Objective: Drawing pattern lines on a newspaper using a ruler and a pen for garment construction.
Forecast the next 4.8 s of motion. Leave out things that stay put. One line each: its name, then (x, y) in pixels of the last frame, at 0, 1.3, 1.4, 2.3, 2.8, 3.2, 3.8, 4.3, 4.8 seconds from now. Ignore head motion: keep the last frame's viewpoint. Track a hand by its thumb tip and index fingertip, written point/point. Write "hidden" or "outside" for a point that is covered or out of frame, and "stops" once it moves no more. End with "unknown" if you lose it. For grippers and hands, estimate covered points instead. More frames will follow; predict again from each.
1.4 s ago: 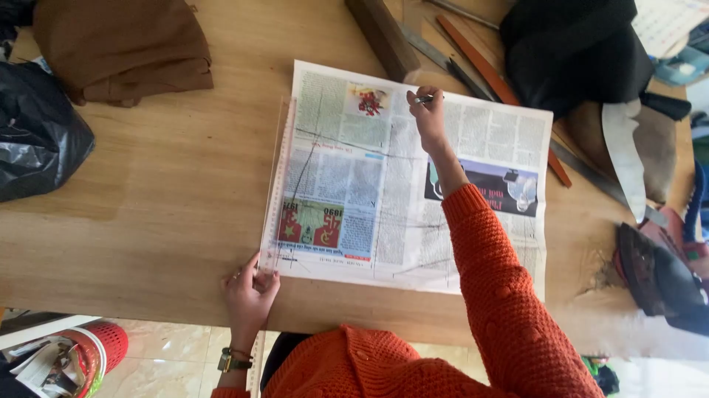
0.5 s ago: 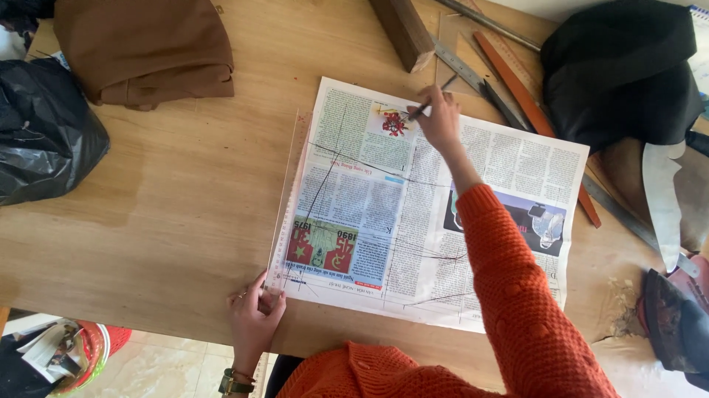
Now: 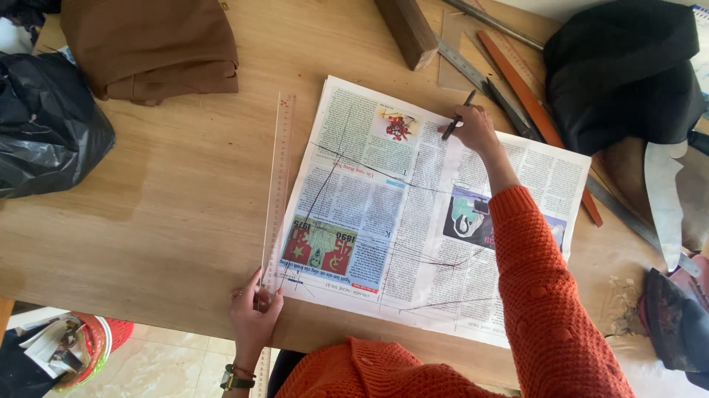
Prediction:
clear plastic ruler with red markings: (274, 238) (296, 261) (287, 255) (268, 271) (335, 295) (338, 261) (272, 263) (225, 234) (256, 206)
black pen: (459, 115) (449, 306) (451, 308) (416, 294) (415, 303) (410, 304) (465, 296) (426, 320) (414, 325)
newspaper sheet with drawn pattern lines: (430, 210) (417, 189) (411, 191) stops
left hand: (280, 294)/(262, 270) (288, 308)/(277, 284) (280, 304)/(265, 278) (271, 301)/(258, 280) (335, 306)/(332, 283) (334, 279)/(332, 257) (275, 281)/(272, 251) (230, 270)/(215, 246) (243, 248)/(241, 218)
right hand: (435, 130)/(455, 126) (432, 297)/(440, 289) (435, 298)/(444, 291) (406, 290)/(402, 280) (403, 300)/(398, 292) (398, 300)/(396, 291) (451, 292)/(457, 281) (413, 314)/(416, 303) (406, 322)/(409, 302)

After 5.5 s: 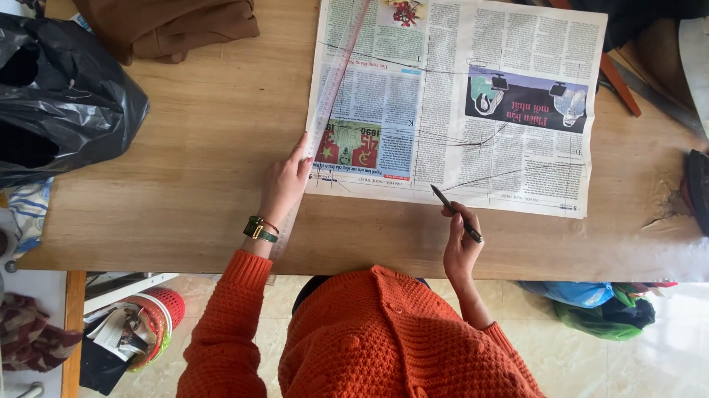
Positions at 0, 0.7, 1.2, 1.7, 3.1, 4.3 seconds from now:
clear plastic ruler with red markings: (320, 116) (309, 133) (309, 131) (309, 130) (355, 200) (320, 179)
black pen: (456, 213) (436, 218) (435, 211) (442, 208) (494, 258) (493, 248)
left hand: (310, 161)/(307, 132) (306, 156)/(302, 134) (305, 158)/(299, 137) (302, 156)/(296, 136) (319, 198)/(333, 189) (303, 184)/(325, 176)
right hand: (461, 214)/(453, 203) (430, 226)/(427, 207) (425, 221)/(425, 207) (429, 216)/(430, 204) (483, 250)/(487, 246) (496, 242)/(488, 232)

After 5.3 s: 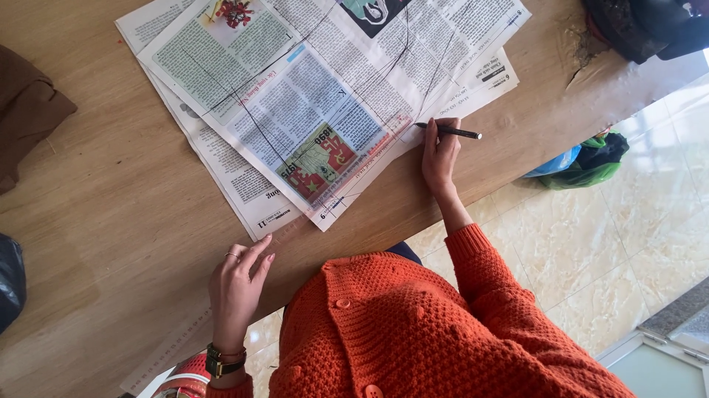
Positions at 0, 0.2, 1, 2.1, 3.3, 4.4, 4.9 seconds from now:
black pen: (449, 130) (448, 130) (445, 130) (410, 166) stops
right hand: (434, 122)/(435, 128) (433, 122)/(434, 128) (431, 121)/(433, 128) (390, 158)/(394, 159) stops

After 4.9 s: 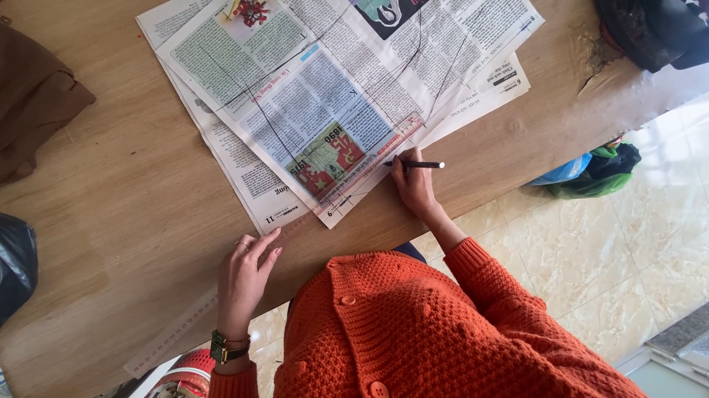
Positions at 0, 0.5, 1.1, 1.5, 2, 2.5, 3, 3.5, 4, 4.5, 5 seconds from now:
clear plastic ruler with red markings: (281, 233) (282, 233) (283, 232) (285, 230) (277, 225) (285, 220) (292, 215) (303, 134) (282, 186) (322, 102) (384, 39)
black pen: (415, 164) (418, 162) (418, 163) (422, 160) (421, 158) (422, 155) (434, 152) (417, 175) (474, 137) (483, 107) (496, 85)
newspaper sheet with drawn pattern lines: (350, 67) (350, 67) (350, 67) (350, 67) (350, 67) (350, 67) (350, 67) (366, 41) (392, 29) (372, 35) (373, 41)
left hand: (278, 252)/(281, 231) (279, 251)/(281, 230) (279, 252)/(282, 231) (278, 251)/(279, 230) (276, 245)/(274, 225) (277, 239)/(275, 223) (276, 240)/(275, 226) (319, 218)/(296, 201) (373, 171)/(359, 174) (389, 171)/(377, 168) (348, 204)/(318, 218)
right hand: (397, 159)/(401, 159) (399, 155)/(402, 157) (399, 155)/(402, 156) (403, 155)/(406, 156) (401, 154)/(404, 155) (404, 151)/(406, 154) (417, 147)/(415, 148) (401, 168)/(402, 166) (454, 153)/(447, 154) (452, 114)/(474, 107) (463, 83)/(486, 86)

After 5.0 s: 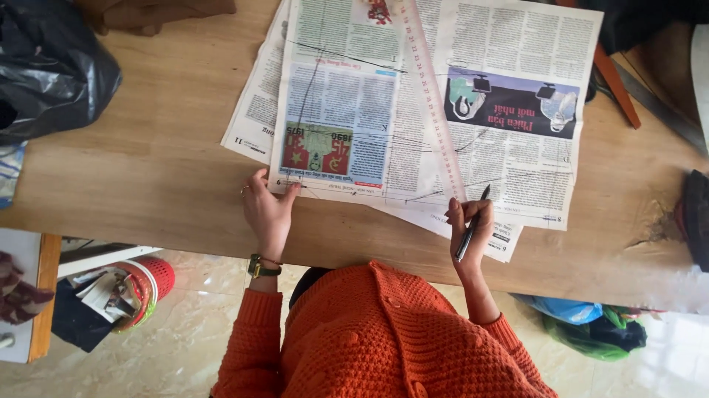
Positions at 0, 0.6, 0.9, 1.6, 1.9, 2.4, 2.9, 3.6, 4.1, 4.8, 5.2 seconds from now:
clear plastic ruler with red markings: (433, 111) (381, 111) (375, 108) (368, 106) (373, 103) (388, 85) (562, 114) (593, 125) (585, 107) stops
black pen: (472, 223) (460, 219) (458, 219) (455, 207) (453, 210) (450, 211) (534, 200) (579, 207) (554, 156) (556, 131) (553, 127)
newspaper sheet with drawn pattern lines: (432, 107) (431, 113) (432, 113) (387, 95) (386, 93) (391, 97) stops
left hand: (297, 188)/(266, 172) (285, 182)/(272, 179) (285, 184)/(281, 187) (222, 155)/(214, 159) (230, 144)/(203, 136) (237, 153)/(227, 152) (237, 153)/(232, 142) stops
right hand: (453, 197)/(466, 216) (440, 196)/(454, 213) (436, 196)/(452, 212) (432, 186)/(448, 202) (430, 189)/(446, 205) (429, 191)/(443, 205) (529, 174)/(537, 188) (574, 188)/(584, 200) (543, 137)/(554, 140) (546, 118)/(557, 122) (541, 119)/(555, 121)

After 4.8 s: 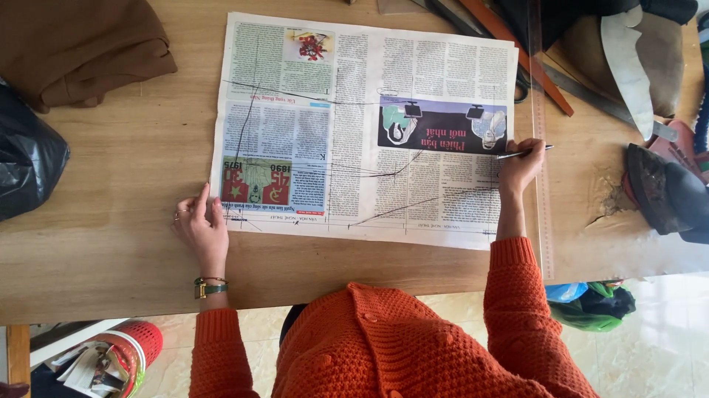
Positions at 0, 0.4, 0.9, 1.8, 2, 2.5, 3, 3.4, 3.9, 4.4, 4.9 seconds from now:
black pen: (524, 153) (521, 149) (514, 142) (507, 148) (510, 151) (503, 191) (442, 224) stops
small white paper scrap: hidden hidden hidden hidden hidden hidden (340, 179) (341, 184) (351, 191) (346, 191) (345, 192)
left hand: (217, 201)/(209, 185) (218, 200)/(208, 187) (218, 202)/(206, 189) (208, 195)/(200, 191) (213, 193)/(207, 189) (213, 195)/(201, 184) (344, 196)/(340, 167) (348, 203)/(344, 171) (356, 208)/(349, 178) (365, 205)/(355, 175) (362, 206)/(357, 179)
right hand: (514, 141)/(524, 145) (510, 142)/(522, 144) (501, 136)/(515, 136) (495, 139)/(505, 140) (500, 141)/(511, 143) (496, 178)/(501, 179) (432, 212)/(436, 209) stops

